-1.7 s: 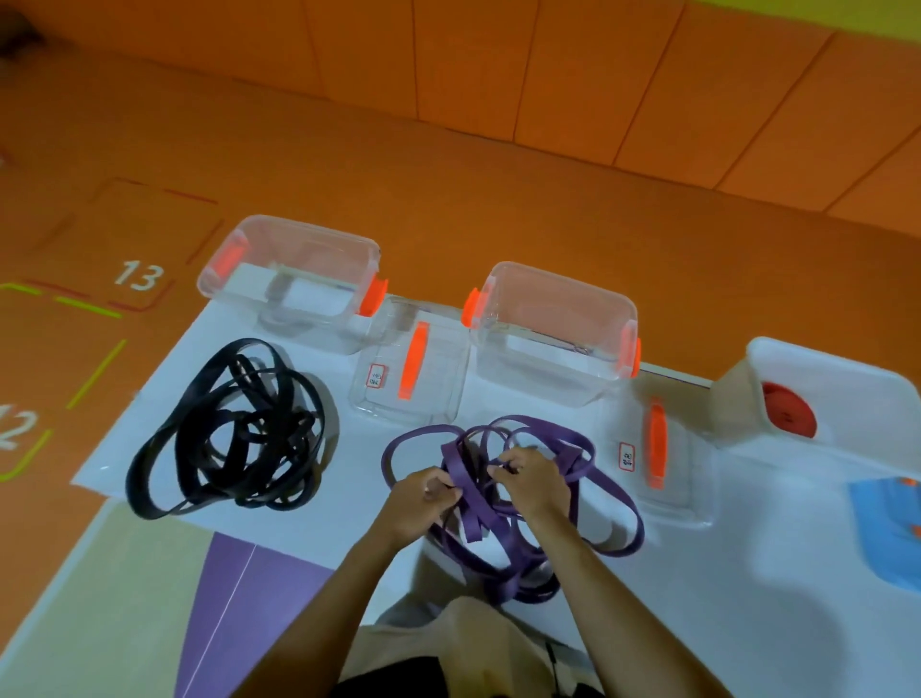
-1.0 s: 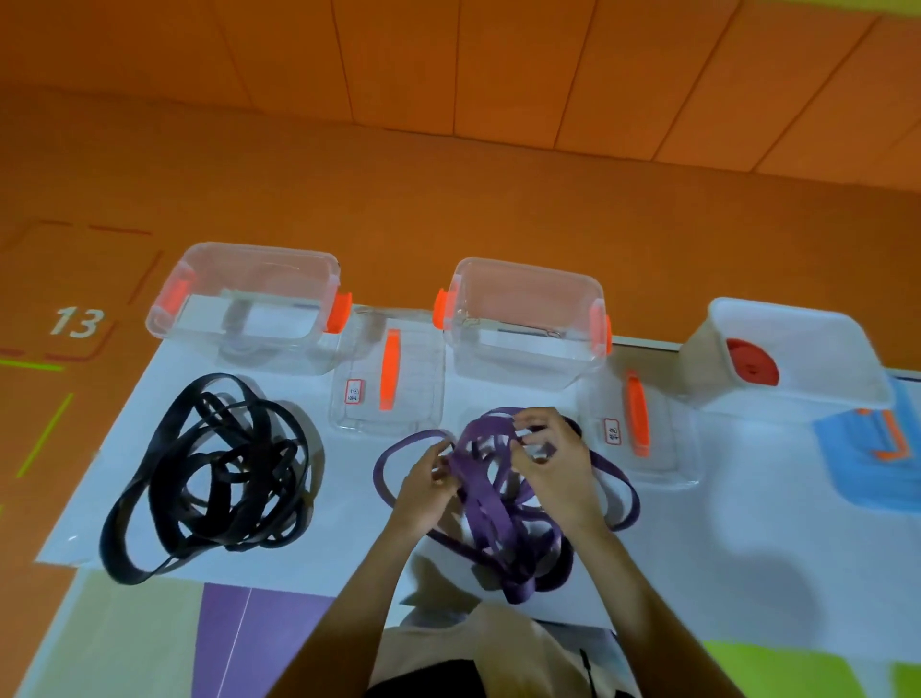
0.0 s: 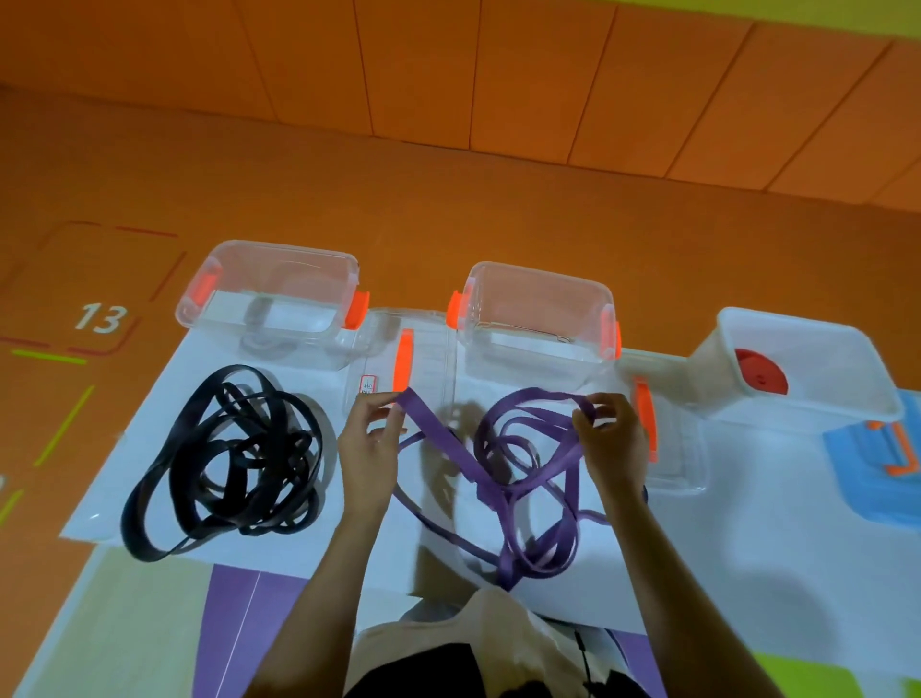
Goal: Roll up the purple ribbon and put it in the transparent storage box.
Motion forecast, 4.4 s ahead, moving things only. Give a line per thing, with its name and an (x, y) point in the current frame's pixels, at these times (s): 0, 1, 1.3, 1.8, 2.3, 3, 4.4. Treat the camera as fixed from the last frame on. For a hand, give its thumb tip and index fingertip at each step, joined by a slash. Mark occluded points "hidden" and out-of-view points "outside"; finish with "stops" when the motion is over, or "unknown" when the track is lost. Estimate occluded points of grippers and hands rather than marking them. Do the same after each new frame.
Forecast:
purple ribbon: (507, 486) (509, 474) (511, 468) (508, 467) (509, 462) (521, 469) (501, 459)
left hand: (398, 406)/(401, 396) (481, 375)/(491, 354) (513, 398)/(502, 345) (508, 398)/(503, 362) (499, 377)/(499, 358) (520, 389)/(519, 365) (503, 358)/(491, 338)
right hand: (579, 407)/(587, 401) (500, 394)/(506, 354) (502, 373)/(515, 366) (516, 370)/(517, 363) (519, 359)/(506, 357) (535, 365)/(517, 366) (517, 329)/(508, 329)

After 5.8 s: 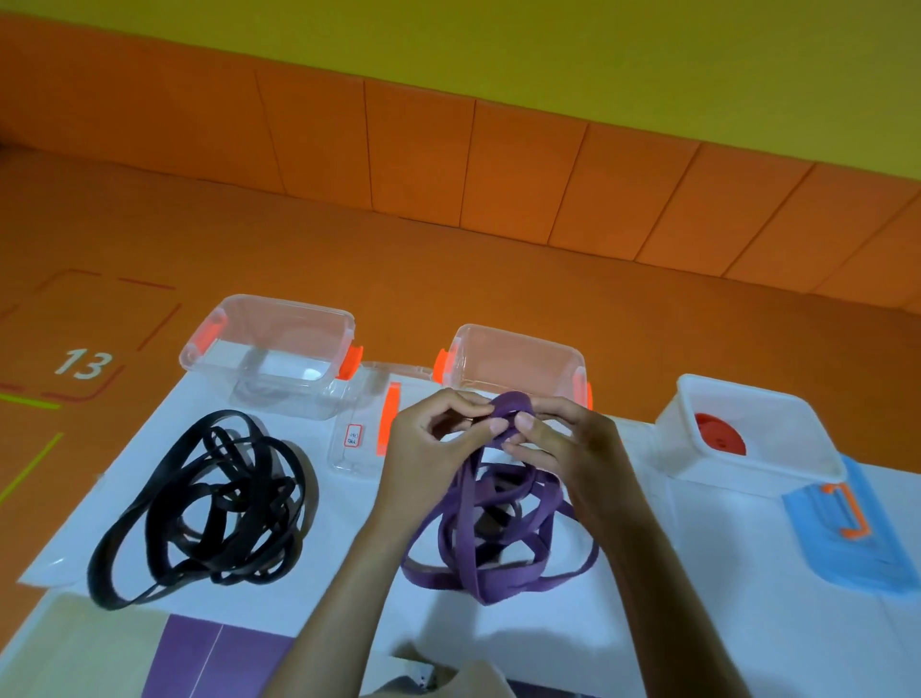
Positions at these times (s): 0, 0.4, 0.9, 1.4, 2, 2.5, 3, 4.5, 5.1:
purple ribbon: (494, 504) (497, 498) (492, 487) (507, 489) (526, 491) (587, 533) (627, 606) (615, 615) (530, 522)
left hand: (502, 423)/(491, 414) (515, 424)/(515, 397) (501, 405)/(493, 393) (524, 403)/(530, 385) (552, 408)/(559, 377) (606, 453)/(607, 412) (610, 536)/(632, 507) (585, 559)/(583, 520) (542, 444)/(524, 415)
right hand: (515, 413)/(512, 406) (542, 412)/(528, 412) (510, 411)/(507, 413) (556, 405)/(556, 395) (578, 407)/(585, 383) (632, 441)/(646, 408) (681, 530)/(686, 477) (664, 523)/(685, 500) (554, 413)/(566, 393)

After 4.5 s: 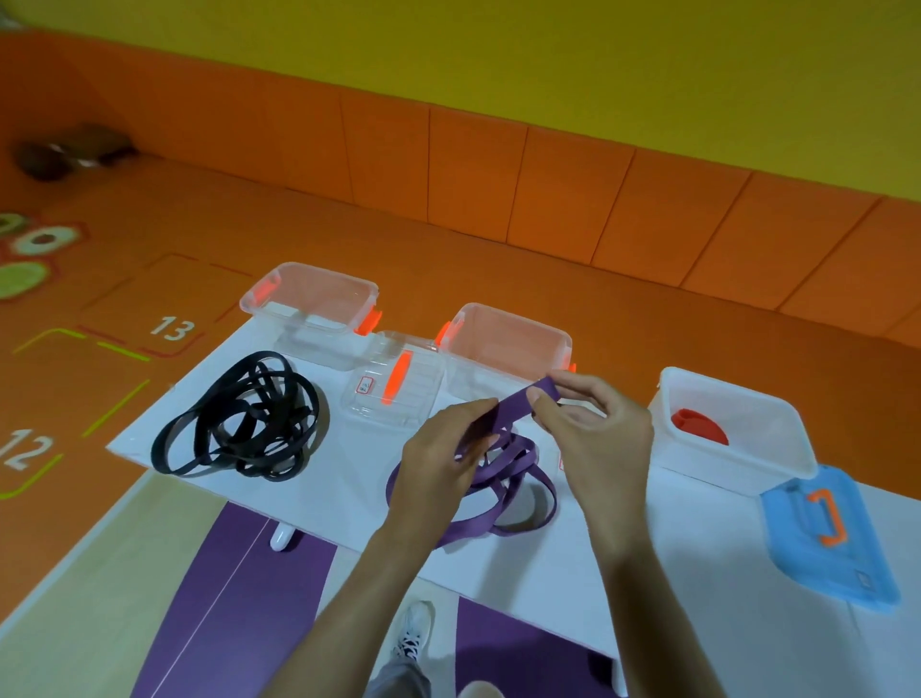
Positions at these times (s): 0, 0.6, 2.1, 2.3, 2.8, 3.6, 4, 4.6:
purple ribbon: (497, 463) (460, 413) (433, 400) (434, 409) (438, 409) (418, 383) (399, 369) (397, 371)
left hand: (490, 434)/(489, 401) (481, 360)/(471, 339) (455, 333)/(448, 321) (455, 342)/(456, 324) (456, 347)/(459, 326) (430, 308)/(426, 306) (405, 298)/(406, 280) (416, 309)/(417, 282)
right hand: (536, 394)/(549, 375) (491, 335)/(503, 321) (463, 326)/(450, 324) (466, 343)/(456, 337) (471, 337)/(473, 340) (434, 325)/(440, 308) (412, 317)/(423, 303) (432, 296)/(437, 288)

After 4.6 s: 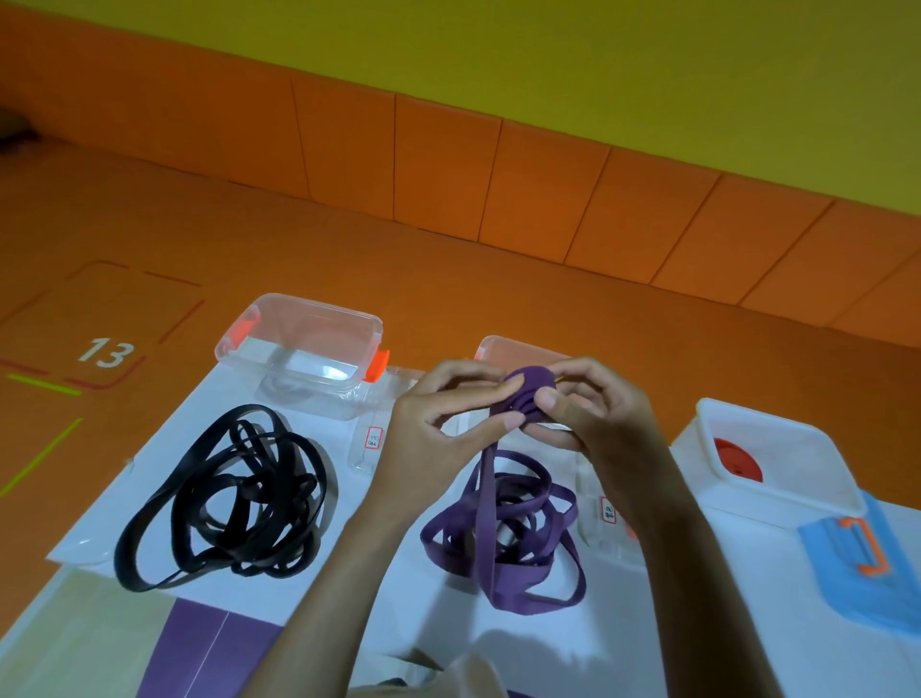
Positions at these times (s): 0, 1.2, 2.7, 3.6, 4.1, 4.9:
purple ribbon: (501, 501) (505, 493) (523, 476) (520, 462) (526, 466) (541, 472)
left hand: (515, 411)/(512, 374) (523, 418)/(516, 397) (537, 398)/(548, 366) (548, 393)/(544, 365) (559, 379)/(557, 364) (560, 394)/(565, 369)
right hand: (535, 393)/(537, 381) (540, 418)/(537, 396) (564, 393)/(560, 387) (564, 393)/(568, 385) (562, 403)/(571, 391) (579, 408)/(569, 394)

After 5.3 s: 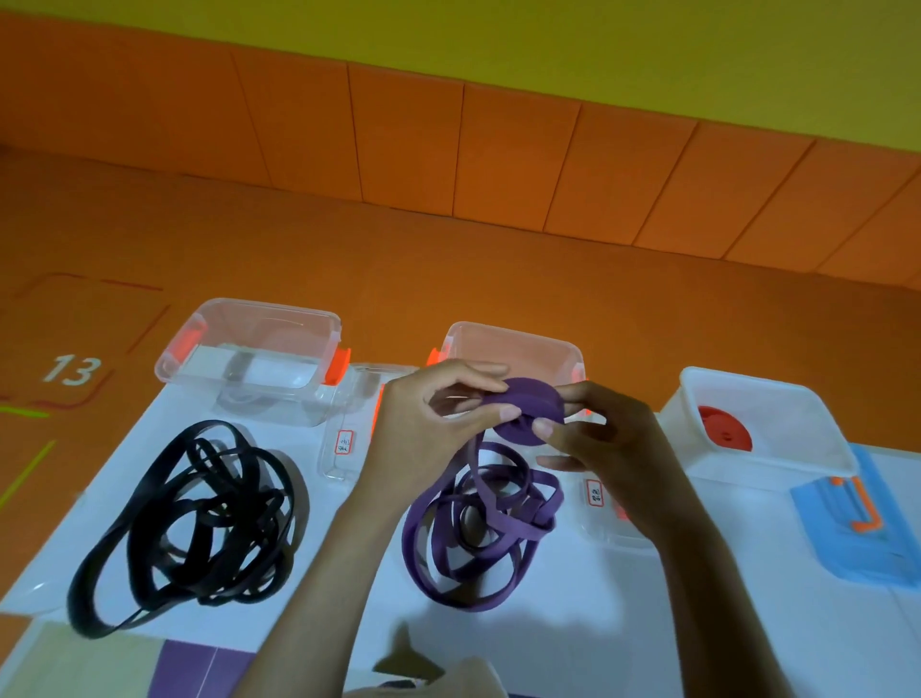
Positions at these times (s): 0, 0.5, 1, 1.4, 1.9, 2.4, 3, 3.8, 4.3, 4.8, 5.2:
purple ribbon: (489, 492) (494, 477) (487, 461) (496, 470) (529, 494) (543, 511) (552, 533) (486, 493) (469, 491) (451, 491) (469, 483)
left hand: (515, 410)/(505, 387) (520, 379)/(512, 358) (503, 365)/(501, 327) (515, 384)/(512, 351) (547, 425)/(560, 372) (565, 420)/(555, 369) (565, 463)/(553, 417) (488, 425)/(485, 401) (458, 426)/(457, 400) (424, 423)/(427, 399) (475, 407)/(467, 375)
right hand: (536, 421)/(538, 406) (533, 409)/(529, 391) (545, 374)/(532, 360) (538, 393)/(539, 377) (598, 423)/(585, 404) (638, 418)/(620, 388) (639, 447)/(635, 401) (549, 411)/(545, 386) (497, 407)/(507, 397) (462, 407)/(467, 405) (514, 408)/(519, 394)

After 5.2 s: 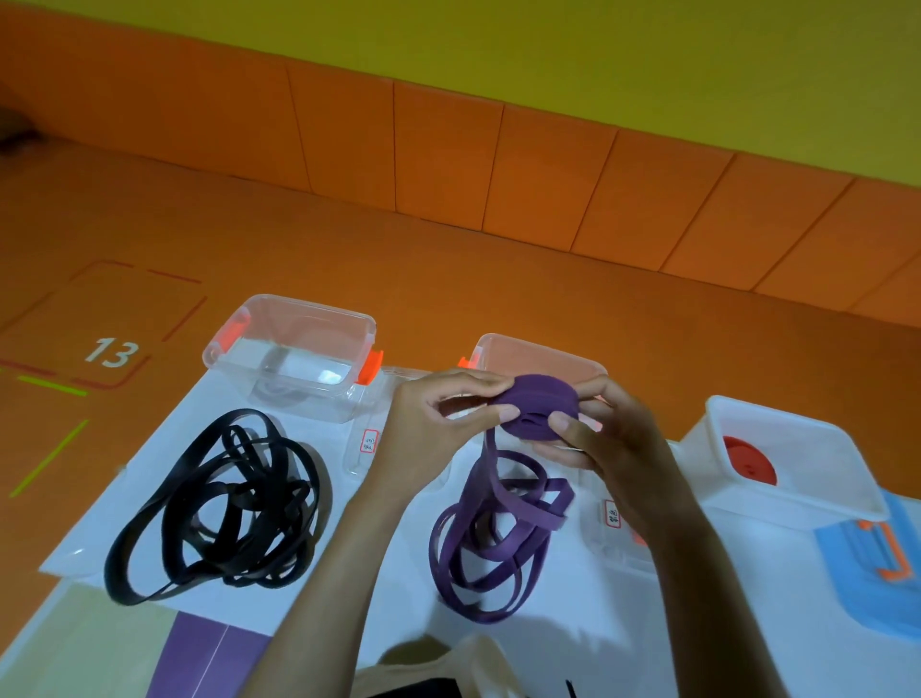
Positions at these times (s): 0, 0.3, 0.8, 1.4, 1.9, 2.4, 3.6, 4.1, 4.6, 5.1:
purple ribbon: (504, 484) (512, 487) (531, 471) (523, 465) (526, 455) (529, 457) (512, 486) (507, 469) (499, 448) (499, 493)
left hand: (513, 412)/(508, 381) (533, 403)/(523, 375) (547, 398)/(549, 351) (544, 392)/(534, 356) (547, 386)/(537, 320) (551, 380)/(528, 327) (530, 423)/(527, 383) (528, 403)/(527, 360) (519, 362)/(509, 321) (524, 408)/(510, 379)
right hand: (551, 416)/(555, 404) (551, 431)/(550, 413) (584, 404)/(584, 382) (566, 401)/(568, 386) (580, 388)/(581, 369) (582, 386)/(590, 350) (552, 391)/(557, 383) (588, 372)/(578, 358) (601, 349)/(567, 323) (553, 410)/(556, 384)

